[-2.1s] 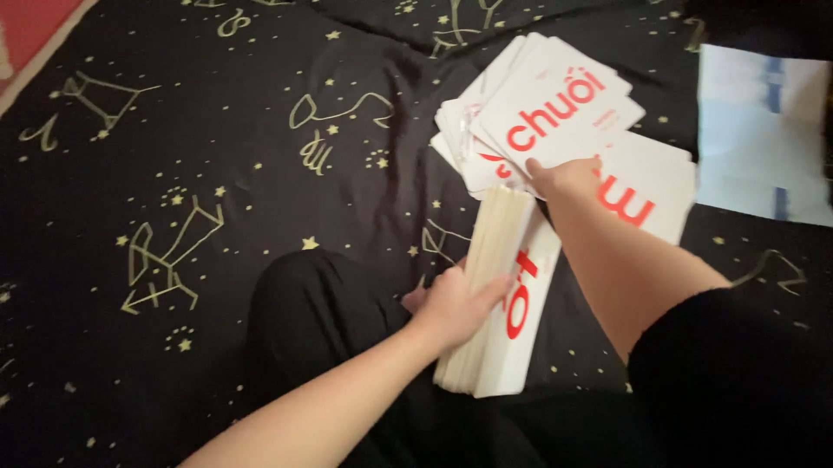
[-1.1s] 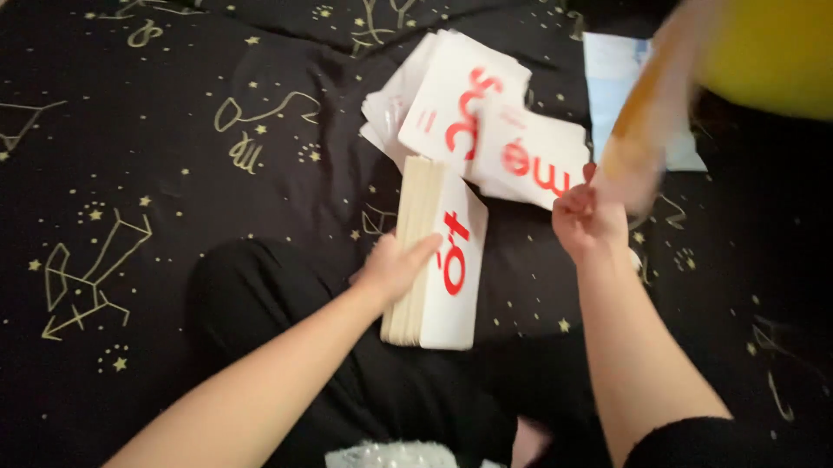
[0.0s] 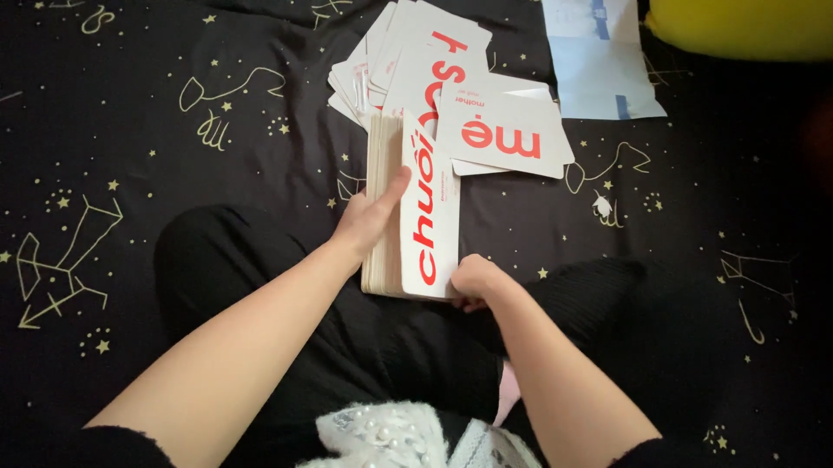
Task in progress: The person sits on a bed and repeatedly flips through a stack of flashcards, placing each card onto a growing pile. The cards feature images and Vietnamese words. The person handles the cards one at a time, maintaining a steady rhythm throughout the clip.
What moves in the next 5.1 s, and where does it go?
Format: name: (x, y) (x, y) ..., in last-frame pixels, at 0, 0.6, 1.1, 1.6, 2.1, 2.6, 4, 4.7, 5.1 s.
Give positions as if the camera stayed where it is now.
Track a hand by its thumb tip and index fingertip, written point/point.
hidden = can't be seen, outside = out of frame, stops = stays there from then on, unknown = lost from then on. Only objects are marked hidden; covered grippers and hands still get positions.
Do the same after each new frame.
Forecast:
thick stack of flashcards: (397, 208) (395, 210) (447, 201) (463, 206) (462, 210) (460, 209) (489, 207) (471, 210) (465, 219)
"mẹ" mother flashcard: (501, 130) (494, 113) (497, 76) stops
left hand: (417, 176)/(394, 195) (419, 179)/(389, 198) (466, 163)/(434, 173) (447, 168)/(426, 176) (440, 170)/(417, 178) (435, 169)/(415, 177) (493, 171)/(445, 169) (455, 171)/(431, 176) (444, 173)/(425, 191)
right hand: (455, 286)/(454, 288) (488, 132)/(496, 153) (455, 154)/(469, 163) (522, 170)/(511, 166) (544, 182)/(537, 160) (545, 188)/(557, 151) (537, 181)/(512, 186) (530, 192)/(514, 194) (551, 187)/(541, 189)

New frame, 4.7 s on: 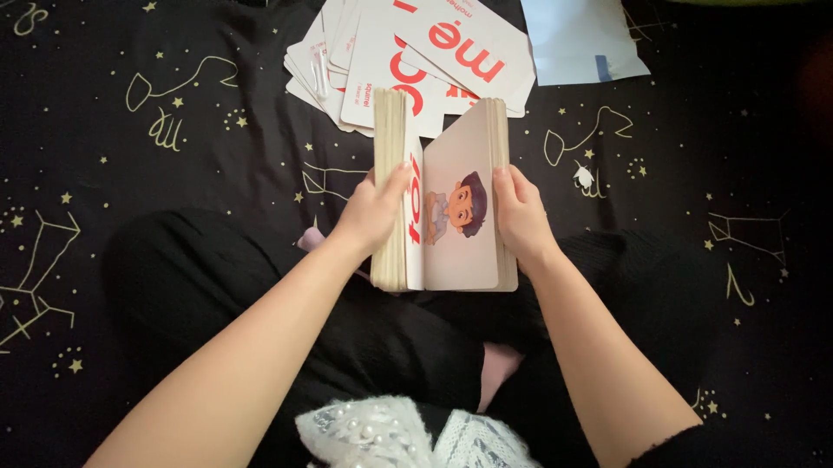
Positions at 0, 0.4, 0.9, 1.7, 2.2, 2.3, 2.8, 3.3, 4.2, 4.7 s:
thick stack of flashcards: (442, 198) (437, 208) (426, 206) (417, 210) (412, 204) (413, 208) (423, 207) (411, 210) (403, 200) (397, 195)
"mẹ" mother flashcard: (466, 48) (466, 48) (466, 48) (466, 48) (456, 46) (460, 39) outside (439, 192) (402, 214) (411, 209)
left hand: (415, 162)/(396, 166) (400, 167)/(389, 184) (391, 166)/(384, 181) (387, 189)/(378, 178) (387, 180)/(379, 178) (387, 183)/(378, 180) (384, 184)/(382, 175) (396, 182)/(377, 179) (400, 182)/(377, 172) (397, 179)/(375, 170)
right hand: (505, 173)/(490, 175) (526, 166)/(518, 167) (508, 155)/(532, 125) (501, 97)/(515, 87) (479, 105)/(484, 100) (486, 88)/(494, 97) (576, 102)/(579, 87) (462, 249)/(466, 220) (461, 177)/(467, 160) (434, 173)/(439, 155)

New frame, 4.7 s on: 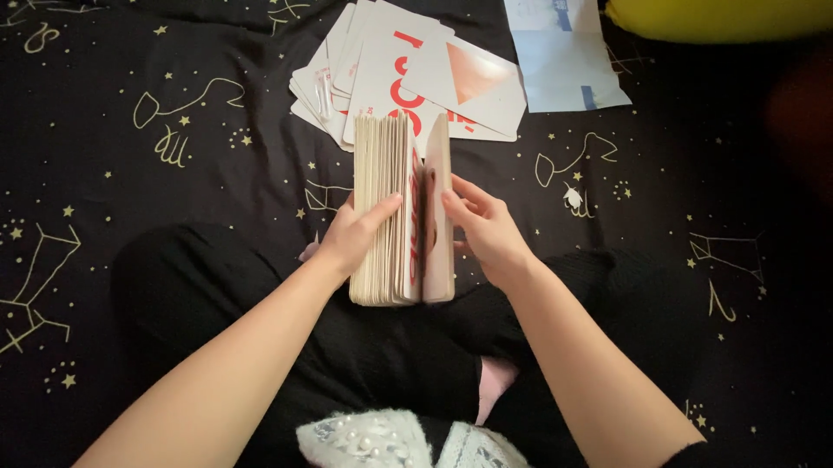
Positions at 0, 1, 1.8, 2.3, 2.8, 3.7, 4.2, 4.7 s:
thick stack of flashcards: (402, 211) (455, 209) (455, 211) (456, 210) (456, 207) (429, 219) stops
"cam" orange triangle flashcard: (469, 78) (469, 78) (469, 78) (469, 78) (469, 78) (469, 78) (469, 78) (466, 52)
left hand: (405, 195)/(380, 187) (460, 191)/(418, 177) (436, 187)/(408, 174) (439, 180)/(410, 174) (437, 179)/(409, 169) (389, 192)/(389, 193) (377, 200)/(384, 197) (382, 198)/(384, 195)
right hand: (439, 190)/(441, 174) (467, 194)/(469, 187) (461, 194)/(468, 198) (472, 194)/(475, 197) (464, 198)/(475, 196) (532, 152)/(524, 169) (475, 121)/(527, 128) (504, 94)/(513, 82)

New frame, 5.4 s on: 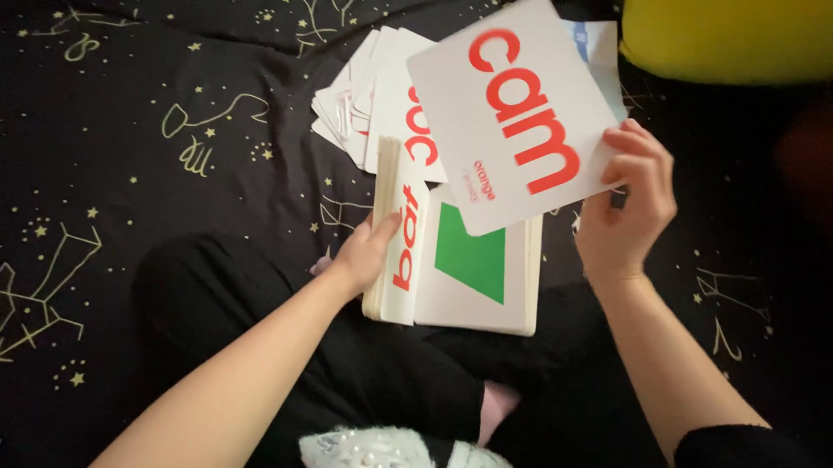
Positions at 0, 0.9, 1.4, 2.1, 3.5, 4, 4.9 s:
thick stack of flashcards: (436, 254) (434, 251) (420, 237) (416, 228) (432, 252) (413, 243) (457, 247)
"cam" orange triangle flashcard: (518, 117) (467, 255) (436, 245) hidden hidden hidden hidden
"sóc" squirrel flashcard: (406, 120) (406, 120) (406, 120) (406, 120) (406, 120) (399, 126) (472, 63)
left hand: (405, 212)/(396, 214) (407, 217)/(395, 220) (403, 212)/(393, 210) (413, 209)/(408, 207) (397, 212)/(396, 207) (373, 204)/(385, 200) (440, 220)/(422, 208)
right hand: (614, 158)/(613, 185) (508, 204)/(533, 194) (444, 231)/(460, 203) (403, 229)/(447, 207) (471, 154)/(478, 135) (427, 178)/(454, 154) (501, 110)/(508, 101)

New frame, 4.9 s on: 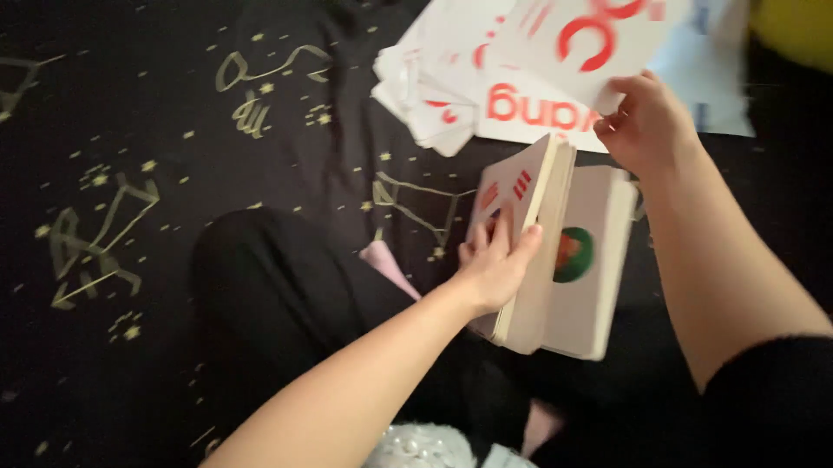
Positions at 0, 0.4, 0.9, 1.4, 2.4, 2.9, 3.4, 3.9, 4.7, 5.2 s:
thick stack of flashcards: (540, 254) (545, 249) (516, 241) (512, 237) (535, 256) (530, 249) (518, 232) (518, 231) (488, 223) (500, 226)
"sóc" squirrel flashcard: (592, 32) (770, 262) (672, 288) (676, 275) (523, 260) (513, 245) hidden hidden hidden hidden
left hand: (530, 224)/(501, 201) (536, 242)/(527, 227) (540, 217)/(501, 197) (525, 217)/(498, 190) (533, 212)/(498, 190) (534, 238)/(480, 193) (578, 243)/(497, 189) (506, 233)/(480, 194) (512, 235)/(477, 195) (507, 226)/(477, 198)
right hand: (610, 92)/(622, 82) (749, 192)/(762, 155) (729, 187)/(720, 177) (736, 134)/(695, 135) (571, 174)/(543, 187) (613, 188)/(620, 167) (532, 220)/(533, 205) (589, 231)/(583, 220) (545, 211)/(536, 197) (590, 230)/(575, 215)

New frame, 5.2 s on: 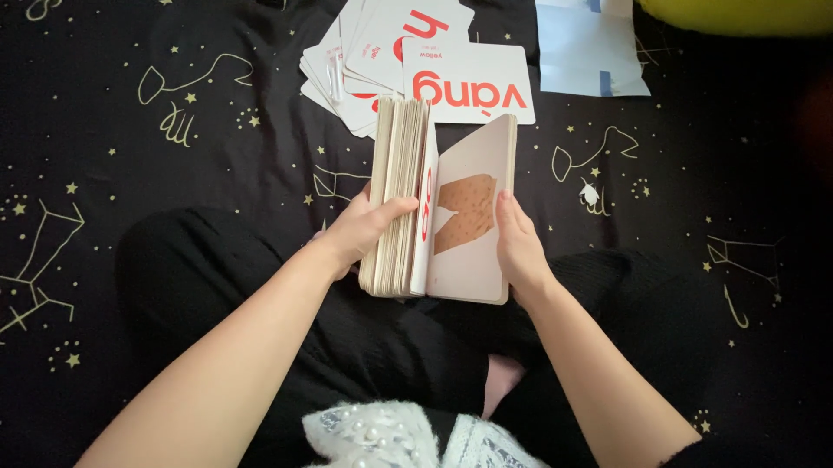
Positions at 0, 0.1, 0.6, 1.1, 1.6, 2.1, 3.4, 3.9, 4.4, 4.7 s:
thick stack of flashcards: (429, 205) (430, 206) (461, 204) (447, 203) (431, 201) (451, 202) (449, 212) (454, 217) (453, 218) (451, 229)
"vàng" yellow flashcard: (467, 82) (467, 82) (467, 82) (467, 82) (467, 82) (467, 82) (467, 82) (467, 82) (463, 74) (445, 73)
left hand: (427, 200)/(405, 183) (431, 204)/(405, 183) (475, 185)/(427, 167) (451, 184)/(419, 163) (432, 194)/(404, 173) (468, 199)/(426, 169) (433, 197)/(410, 174) (421, 193)/(413, 176) (418, 192)/(414, 168) (415, 200)/(410, 177)
right hand: (510, 197)/(500, 188) (505, 198)/(496, 186) (474, 200)/(477, 195) (471, 199)/(466, 187) (476, 196)/(459, 187) (441, 215)/(459, 199) (496, 242)/(512, 177) (547, 117)/(560, 125) (517, 117)/(522, 120) (512, 98)/(521, 101)

